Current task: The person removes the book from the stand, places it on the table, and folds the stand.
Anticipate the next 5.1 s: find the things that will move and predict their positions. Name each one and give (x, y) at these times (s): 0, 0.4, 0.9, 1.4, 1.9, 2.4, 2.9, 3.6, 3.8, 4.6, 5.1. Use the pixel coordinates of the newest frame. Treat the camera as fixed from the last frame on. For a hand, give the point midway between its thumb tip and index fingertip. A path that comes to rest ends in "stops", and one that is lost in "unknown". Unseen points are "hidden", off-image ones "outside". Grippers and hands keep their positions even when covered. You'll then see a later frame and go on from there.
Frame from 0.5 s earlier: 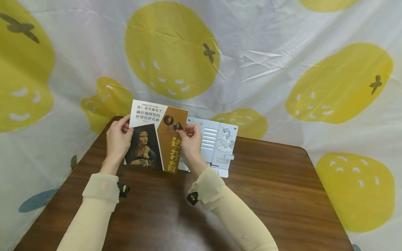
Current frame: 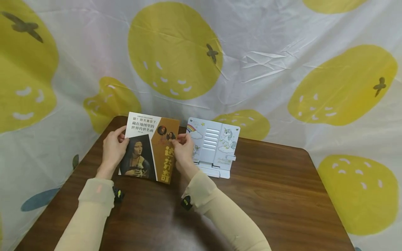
Da Vinci art book: (149, 148) (147, 152) (148, 156) (145, 160) (142, 163) (140, 165) stops
left hand: (133, 131) (133, 135) (133, 140) (133, 143) (132, 146) (132, 149) (131, 153) (137, 151) (141, 147) (164, 131) (176, 128)
right hand: (178, 138) (176, 141) (175, 143) (175, 147) (173, 151) (170, 153) (170, 154) (169, 152) (175, 152) (214, 132) (228, 128)

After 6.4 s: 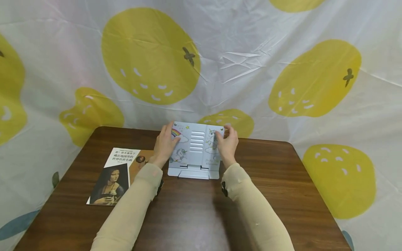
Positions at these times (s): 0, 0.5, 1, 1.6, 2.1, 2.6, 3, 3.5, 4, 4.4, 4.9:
pale blue folding book stand: (195, 150) (195, 149) (194, 151) (195, 153) (195, 155) (194, 155) (192, 156) (188, 155) (186, 156) stops
left hand: (181, 129) (181, 129) (181, 128) (184, 130) (189, 134) (196, 142) (197, 147) (197, 162) (191, 166) (189, 166) (185, 164)
right hand: (222, 129) (222, 129) (222, 132) (224, 138) (223, 146) (219, 151) (213, 155) (208, 158) (201, 161) (195, 164) (196, 167)

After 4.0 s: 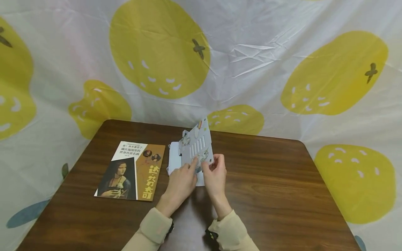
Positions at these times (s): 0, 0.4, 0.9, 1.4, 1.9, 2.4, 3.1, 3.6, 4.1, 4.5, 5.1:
left hand: (198, 164) (196, 163) (192, 161) (190, 164) (190, 166) (189, 164) (183, 159) (183, 159) (183, 159) (184, 160) (189, 164)
right hand: (209, 159) (203, 162) (204, 164) (208, 160) (204, 159) (205, 160) (202, 162) (201, 166) (201, 165) (200, 159) (209, 141)

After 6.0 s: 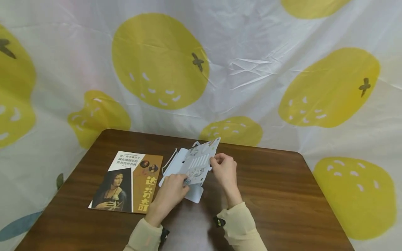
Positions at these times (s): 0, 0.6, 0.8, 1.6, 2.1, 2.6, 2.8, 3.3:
left hand: (189, 182) (193, 187) (196, 189) (193, 181) (181, 168) (178, 162) (177, 160) (175, 156)
right hand: (214, 157) (219, 165) (221, 167) (223, 173) (225, 174) (225, 175) (225, 173) (226, 170)

